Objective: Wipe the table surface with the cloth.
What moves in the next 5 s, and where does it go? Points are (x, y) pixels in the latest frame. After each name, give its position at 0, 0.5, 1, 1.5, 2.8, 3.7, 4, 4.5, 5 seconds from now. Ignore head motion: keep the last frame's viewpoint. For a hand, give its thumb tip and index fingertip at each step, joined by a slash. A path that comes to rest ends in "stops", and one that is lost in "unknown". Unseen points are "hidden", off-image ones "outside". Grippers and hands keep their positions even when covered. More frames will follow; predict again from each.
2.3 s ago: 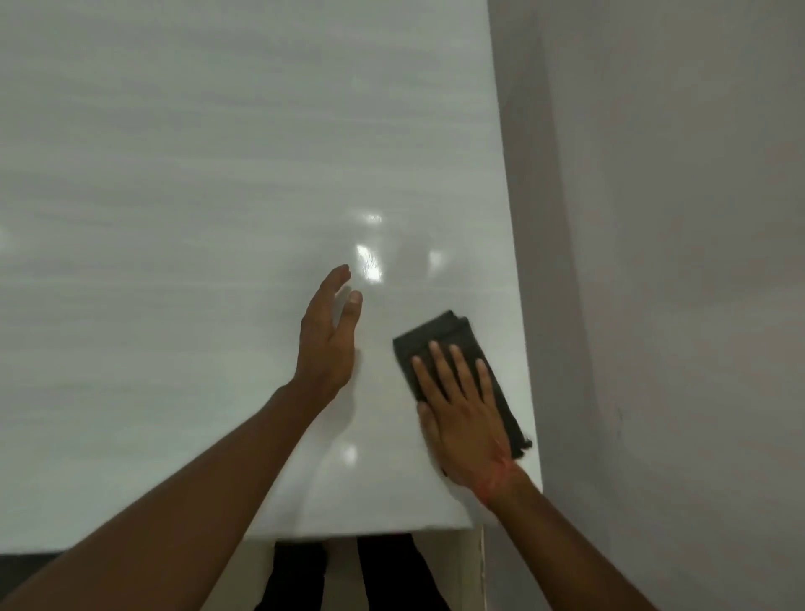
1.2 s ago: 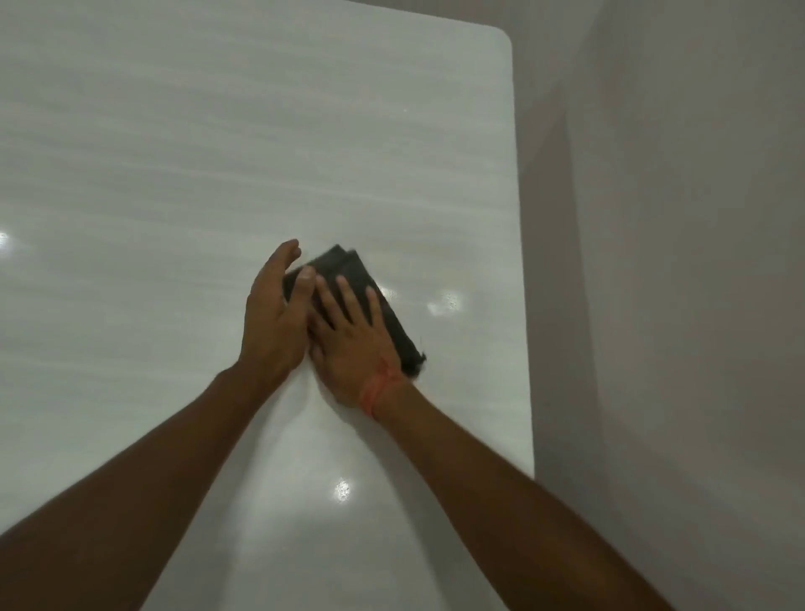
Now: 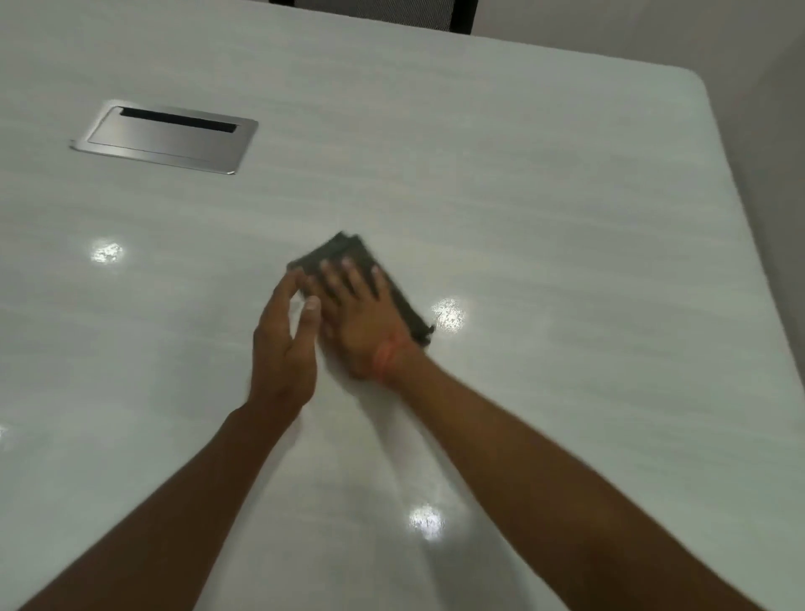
dark grey folded cloth: (360, 297) (422, 291) (567, 435) (504, 563) (412, 436) outside outside outside outside
left hand: (311, 299)/(302, 271) (259, 350)/(253, 316) (294, 468)/(278, 411) (275, 552)/(253, 488) (48, 391)/(73, 354) (20, 410)/(16, 354) outside outside outside
right hand: (324, 316)/(318, 275) (385, 294)/(389, 255) (522, 437)/(523, 388) (461, 593)/(442, 523) (366, 426)/(389, 382) (45, 362)/(76, 326) outside/(43, 337) outside/(47, 333) outside/(46, 331)

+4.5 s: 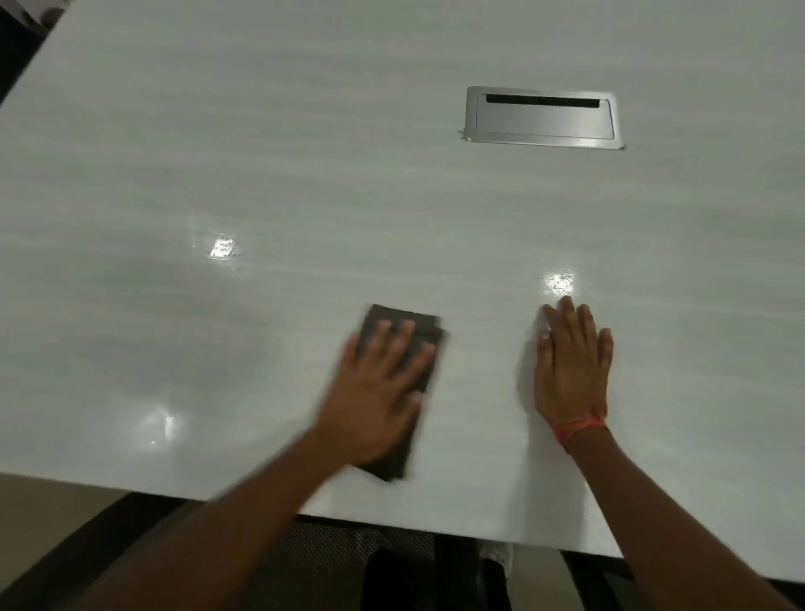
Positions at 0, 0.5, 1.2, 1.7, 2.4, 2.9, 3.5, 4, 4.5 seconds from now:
dark grey folded cloth: (394, 389) (413, 415) (307, 259) (267, 327) (480, 391) (397, 322) (194, 330) (104, 320) outside
left hand: (415, 388)/(421, 340) (443, 422)/(454, 371) (341, 251)/(326, 219) (305, 323)/(294, 282) (483, 365)/(487, 322) (221, 322)/(236, 289) outside/(12, 294) outside outside
right hand: (549, 334)/(550, 308) (545, 335)/(550, 307) (540, 336)/(548, 304) (545, 338)/(549, 307) (549, 338)/(555, 309) (363, 296)/(394, 263) (154, 310)/(200, 276) (68, 306)/(100, 269) outside

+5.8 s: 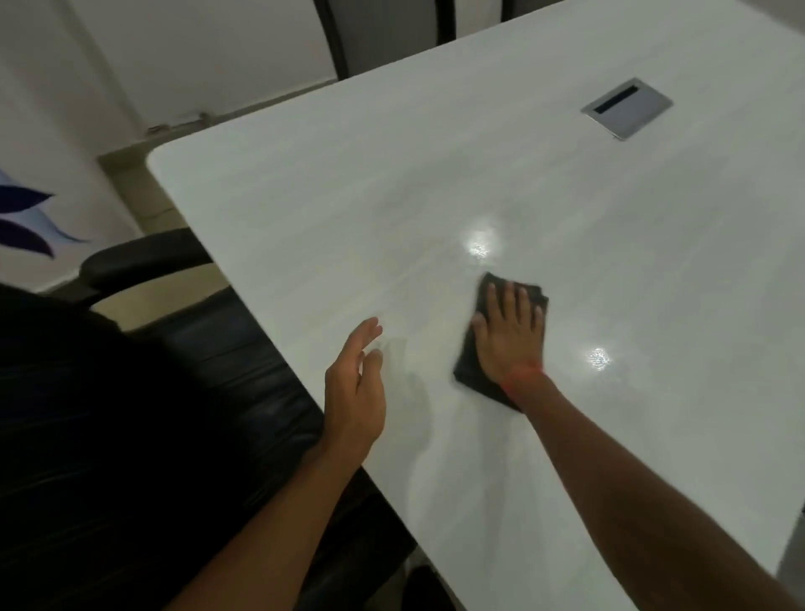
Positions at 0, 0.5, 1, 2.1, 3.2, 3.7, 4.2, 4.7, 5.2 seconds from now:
dark grey folded cloth: (503, 340) (553, 312) (507, 290) (466, 287) (381, 266) stops
left hand: (374, 353)/(379, 319) (435, 270)/(437, 248) (457, 235)/(460, 216) (429, 275)/(431, 252) (345, 229)/(358, 217) unknown
right hand: (482, 312)/(498, 287) (530, 292)/(539, 271) (483, 282)/(482, 253) (438, 271)/(446, 242) (378, 214)/(376, 194) unknown

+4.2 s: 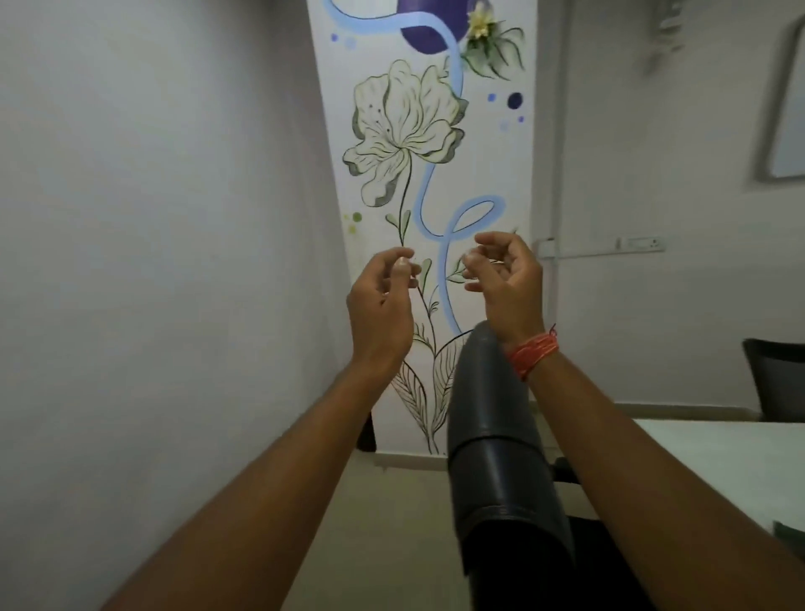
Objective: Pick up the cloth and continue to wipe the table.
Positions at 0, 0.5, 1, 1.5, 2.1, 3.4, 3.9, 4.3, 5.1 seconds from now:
dark grey folded cloth: (794, 540) (794, 540) (794, 540) (794, 540) (794, 540) (792, 536) outside (677, 464) (711, 555)
left hand: (398, 261)/(413, 254) (324, 248)/(333, 242) (382, 235)/(387, 231) (465, 254)/(470, 252) (611, 300)/(617, 301) outside outside outside (772, 480)/(777, 506)
right hand: (468, 253)/(476, 241) (394, 237)/(398, 236) (418, 233)/(418, 236) (485, 259)/(484, 261) (624, 320)/(622, 319) outside outside (705, 459)/(707, 486) (737, 550)/(740, 583)

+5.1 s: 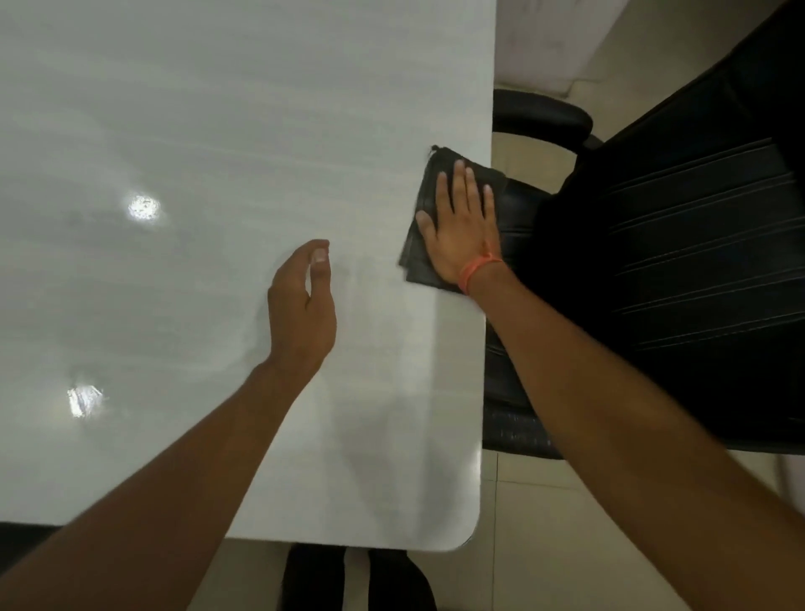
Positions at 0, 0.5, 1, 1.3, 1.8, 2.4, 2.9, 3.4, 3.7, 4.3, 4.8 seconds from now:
dark grey folded cloth: (453, 220) (450, 219) (461, 166) (399, 124) (363, 164) (303, 283) outside outside (48, 229) (84, 241) outside
left hand: (314, 252)/(325, 246) (352, 181)/(346, 173) (373, 123)/(364, 96) (377, 120)/(351, 76) (362, 143)/(322, 112) (324, 273)/(294, 239) (7, 316)/outside outside (62, 226)/(48, 186) (93, 235)/(79, 191) outside
right hand: (426, 211)/(454, 176) (424, 202)/(448, 165) (431, 131)/(454, 100) (372, 97)/(380, 60) (330, 148)/(336, 102) (343, 216)/(343, 191) (140, 272)/(155, 238) (150, 238)/(168, 208) (142, 229)/(163, 196) (142, 235)/(155, 201) (138, 236)/(156, 204)

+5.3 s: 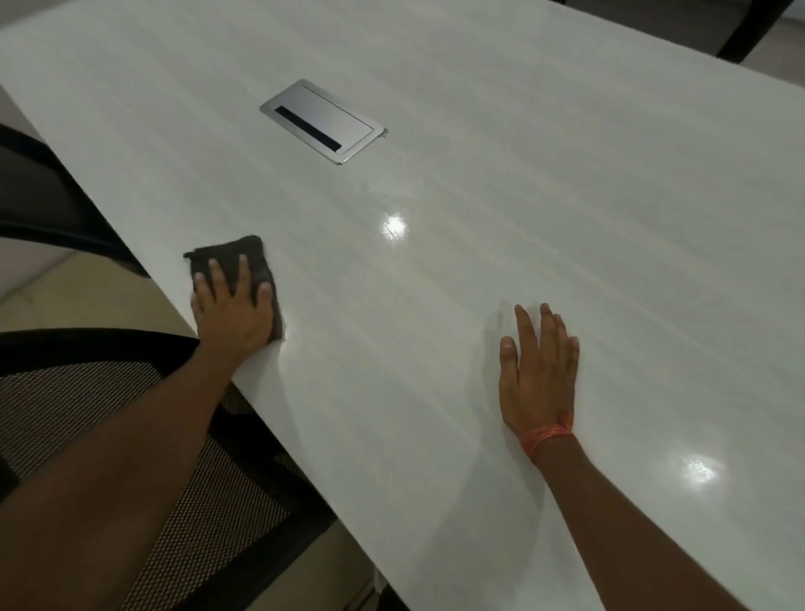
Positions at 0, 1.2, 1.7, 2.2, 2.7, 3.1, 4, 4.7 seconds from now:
dark grey folded cloth: (235, 291) (385, 265) (490, 297) (528, 272) (490, 299) (553, 430) (801, 575) (768, 534)
left hand: (262, 291)/(240, 272) (406, 272)/(399, 238) (519, 319)/(532, 275) (553, 291)/(563, 250) (529, 317)/(515, 272) (581, 463)/(591, 408) (706, 449)/(709, 411) (620, 433)/(624, 397)
right hand: (513, 339)/(523, 310) (535, 334)/(548, 306) (541, 336)/(555, 309) (554, 330)/(570, 305) (694, 389)/(699, 362) outside (753, 525)/(790, 496) (726, 501)/(765, 468)

